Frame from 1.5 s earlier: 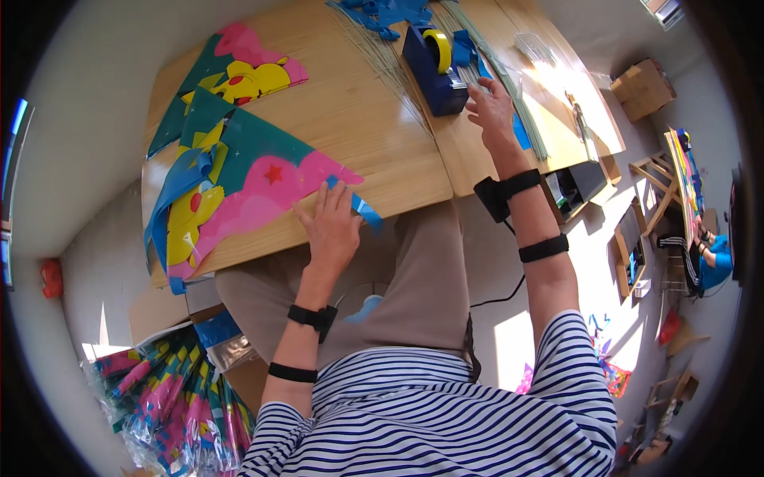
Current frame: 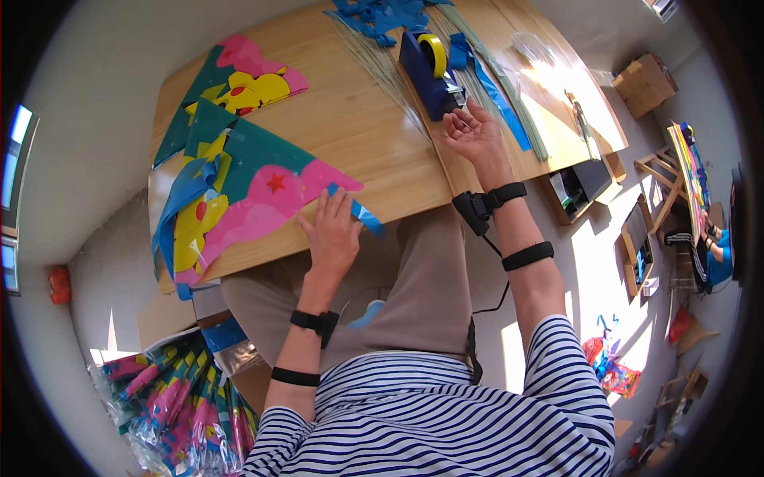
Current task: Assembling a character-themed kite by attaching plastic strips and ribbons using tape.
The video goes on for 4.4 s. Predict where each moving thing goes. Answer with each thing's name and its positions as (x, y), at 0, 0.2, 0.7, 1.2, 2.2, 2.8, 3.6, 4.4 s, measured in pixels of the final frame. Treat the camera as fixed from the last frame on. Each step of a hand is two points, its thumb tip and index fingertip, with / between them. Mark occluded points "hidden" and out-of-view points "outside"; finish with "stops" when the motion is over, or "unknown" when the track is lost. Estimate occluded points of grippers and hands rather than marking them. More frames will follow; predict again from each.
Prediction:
piece of clear tape: hidden (460, 99) (460, 96) (467, 95) (328, 173) (316, 179) (317, 180) (330, 171)
left hand: (355, 225)/(348, 197) (357, 225)/(349, 197) (360, 225)/(351, 198) (365, 219)/(354, 193) stops
right hand: (468, 100)/(461, 111) (463, 99)/(461, 105) (457, 99)/(458, 102) (466, 97)/(468, 100) (341, 165)/(339, 163) (331, 179)/(334, 179) (330, 178)/(330, 176) (345, 170)/(342, 154)

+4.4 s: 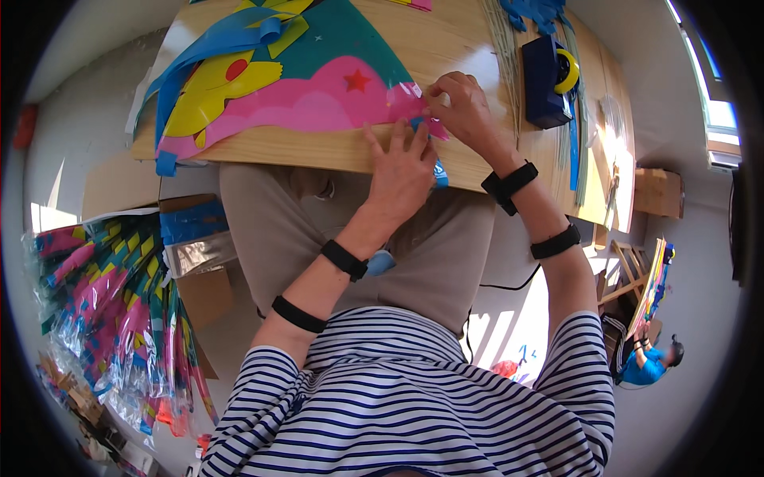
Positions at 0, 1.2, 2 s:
pink and teal character kite: (291, 76) (291, 76) (316, 73)
short blue ribbon: (438, 167) (436, 165) (451, 147)
left hand: (427, 173)/(428, 141) (421, 173)/(428, 135) (375, 109)/(368, 106)
right hand: (428, 110)/(434, 93) (437, 120)/(436, 119) (453, 99)/(458, 98)

